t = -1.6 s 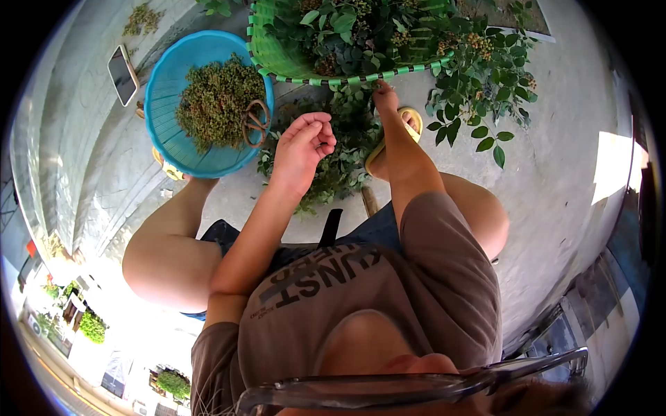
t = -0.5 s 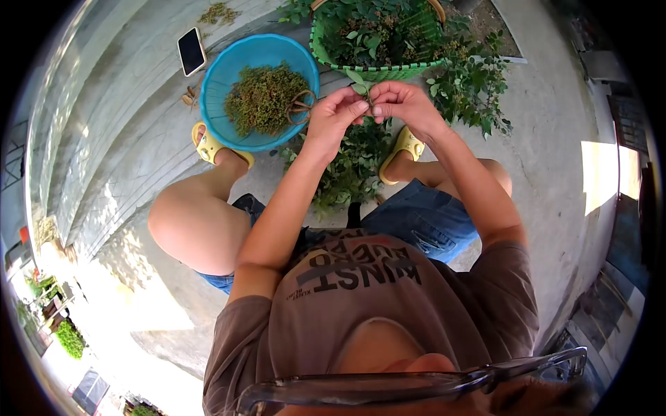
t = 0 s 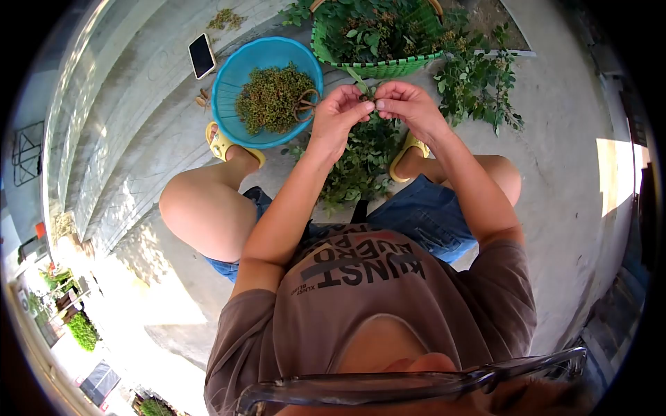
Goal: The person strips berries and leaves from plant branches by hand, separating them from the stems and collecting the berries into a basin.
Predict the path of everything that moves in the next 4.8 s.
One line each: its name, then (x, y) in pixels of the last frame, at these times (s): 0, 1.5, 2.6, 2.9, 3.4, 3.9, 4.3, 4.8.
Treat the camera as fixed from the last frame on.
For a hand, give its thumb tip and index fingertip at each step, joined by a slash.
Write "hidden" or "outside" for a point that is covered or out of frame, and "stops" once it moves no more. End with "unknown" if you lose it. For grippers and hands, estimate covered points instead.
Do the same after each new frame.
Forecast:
left hand: (367, 102)/(363, 92) (304, 86)/(304, 79) (448, 78)/(446, 73) (452, 78)/(451, 72) (446, 81)/(442, 75) (441, 73)/(445, 70) (453, 86)/(455, 73) (451, 72)/(449, 70)
right hand: (381, 101)/(377, 95) (417, 89)/(415, 84) (468, 83)/(463, 77) (467, 83)/(463, 77) (466, 84)/(462, 78) (468, 84)/(464, 78) stops

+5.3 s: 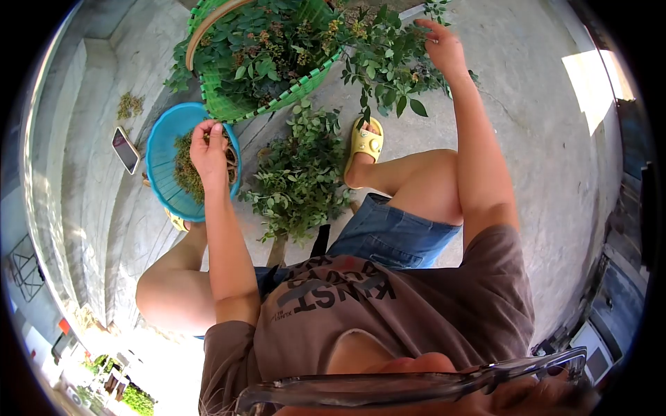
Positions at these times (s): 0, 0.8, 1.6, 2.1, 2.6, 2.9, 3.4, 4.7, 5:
left hand: (218, 125)/(216, 123) (386, 84)/(386, 82) (377, 75)/(374, 75) (375, 76)/(372, 75) (375, 78)/(373, 78) (372, 82)/(371, 83) (370, 86)/(369, 88) stops
right hand: (426, 38)/(421, 24) (400, 47)/(395, 47) (393, 63)/(387, 53) (389, 66)/(384, 57) (388, 66)/(388, 63) (409, 49)/(403, 51) (383, 73)/(381, 64) (390, 76)/(389, 71) (399, 56)/(390, 56)

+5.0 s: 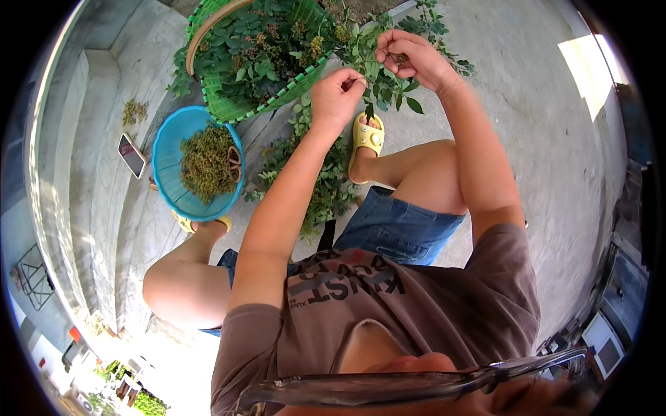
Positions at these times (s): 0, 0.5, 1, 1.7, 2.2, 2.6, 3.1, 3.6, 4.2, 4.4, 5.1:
leafy branch with berry clusters: (377, 60) (377, 62) (372, 65) (333, 81) (333, 81) (348, 61) (266, 115) (265, 133) (260, 127) (261, 126) (269, 121)
left hand: (363, 81)/(361, 83) (364, 84)/(361, 85) (363, 89)/(360, 85) (264, 102)/(278, 89) (182, 178)/(179, 171) (235, 118)/(234, 105) (220, 108)/(220, 97) (249, 127)/(235, 110) (248, 109)/(239, 106) (250, 109)/(241, 106) (252, 109)/(245, 104)
right hand: (390, 47)/(381, 47) (363, 71)/(363, 63) (378, 39)/(379, 47) (265, 126)/(258, 124) (269, 60)/(264, 55) (320, 42)/(319, 33) (253, 74)/(254, 66) (246, 105)/(246, 102) (250, 96)/(243, 95) (253, 98)/(250, 97) (262, 93)/(262, 91)

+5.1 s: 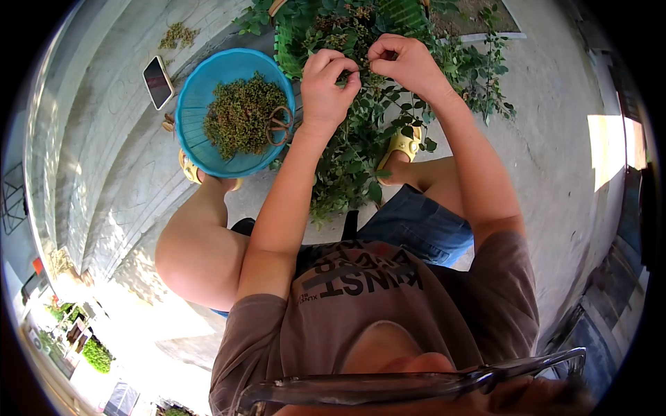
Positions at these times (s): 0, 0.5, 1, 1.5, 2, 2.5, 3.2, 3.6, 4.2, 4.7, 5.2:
leafy branch with berry clusters: (369, 94) (364, 94) (365, 97) (365, 102) (380, 109) (340, 142) (112, 288) (110, 276) (105, 266) stops
left hand: (354, 75)/(351, 67) (347, 66)/(340, 61) (345, 61)/(339, 58) (346, 81)/(354, 81) (374, 79)/(381, 86) (324, 98)/(336, 99) (97, 240)/(105, 239) (100, 240)/(106, 240) (100, 246)/(101, 239) (104, 243)/(103, 237) (101, 254)/(98, 252)
right hand: (374, 64)/(375, 62) (406, 47)/(405, 46) (377, 78)/(373, 66) (386, 79)/(386, 68) (415, 102)/(413, 93) (393, 139)/(395, 128) (128, 249)/(110, 236) (118, 240)/(106, 236) (118, 225)/(114, 221) (121, 214)/(117, 208) (141, 199)/(142, 199)

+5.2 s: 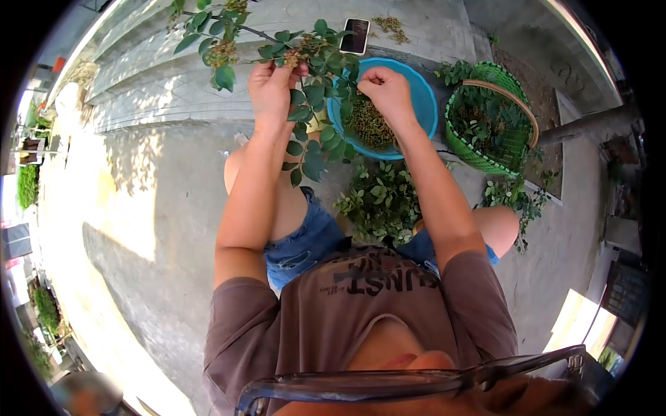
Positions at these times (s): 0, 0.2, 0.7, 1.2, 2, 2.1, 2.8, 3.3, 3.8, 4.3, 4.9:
leafy branch with berry clusters: (297, 68) (273, 65) (283, 71) (287, 79) (305, 78) (304, 81) (282, 85) (286, 89) (268, 89) (269, 90) (277, 88)
sprig of pale green leaves: hidden (365, 100) (350, 91) (324, 86) (324, 85) (322, 86) (304, 86) hidden hidden hidden hidden
left hand: (292, 59)/(294, 54) (260, 55)/(261, 52) (277, 67)/(280, 66) (282, 78)/(293, 74) (298, 72)/(313, 73) (300, 74)/(314, 75) (276, 78)/(286, 76) (286, 87)/(295, 85) (280, 91)/(284, 84) (292, 94)/(294, 87) (296, 105)/(294, 89)
right hand: (363, 83)/(362, 83) (390, 81)/(383, 78) (382, 74)/(374, 73) (364, 72)/(359, 71) (342, 112)/(342, 104) (340, 110)/(339, 101) (372, 91)/(373, 84) (329, 88)/(332, 81) (360, 81)/(361, 72) (334, 91)/(321, 85) (334, 85)/(337, 82)

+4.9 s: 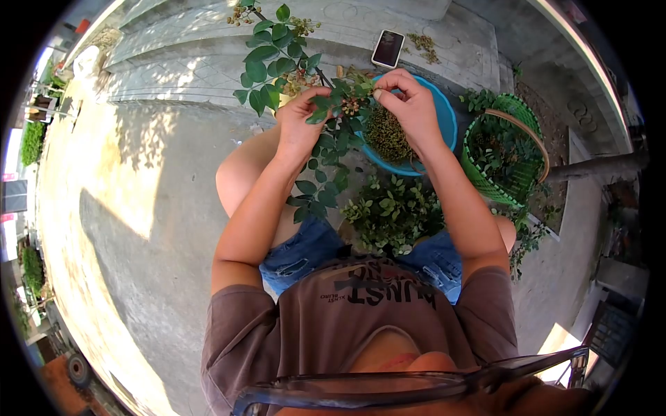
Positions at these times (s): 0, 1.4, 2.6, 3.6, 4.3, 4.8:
leafy branch with berry clusters: (317, 88) (313, 96) (312, 87) (308, 91) (309, 86) (300, 82)
left hand: (333, 109)/(334, 92) (340, 108)/(340, 99) (332, 108)/(325, 97) (332, 120)/(335, 111) (326, 122)/(327, 104) (325, 109)/(320, 101)
right hand: (375, 97)/(379, 95) (368, 110)/(368, 100) (373, 110)/(372, 102) (373, 123)/(371, 117) (365, 118)/(363, 110) (416, 97)/(409, 93)

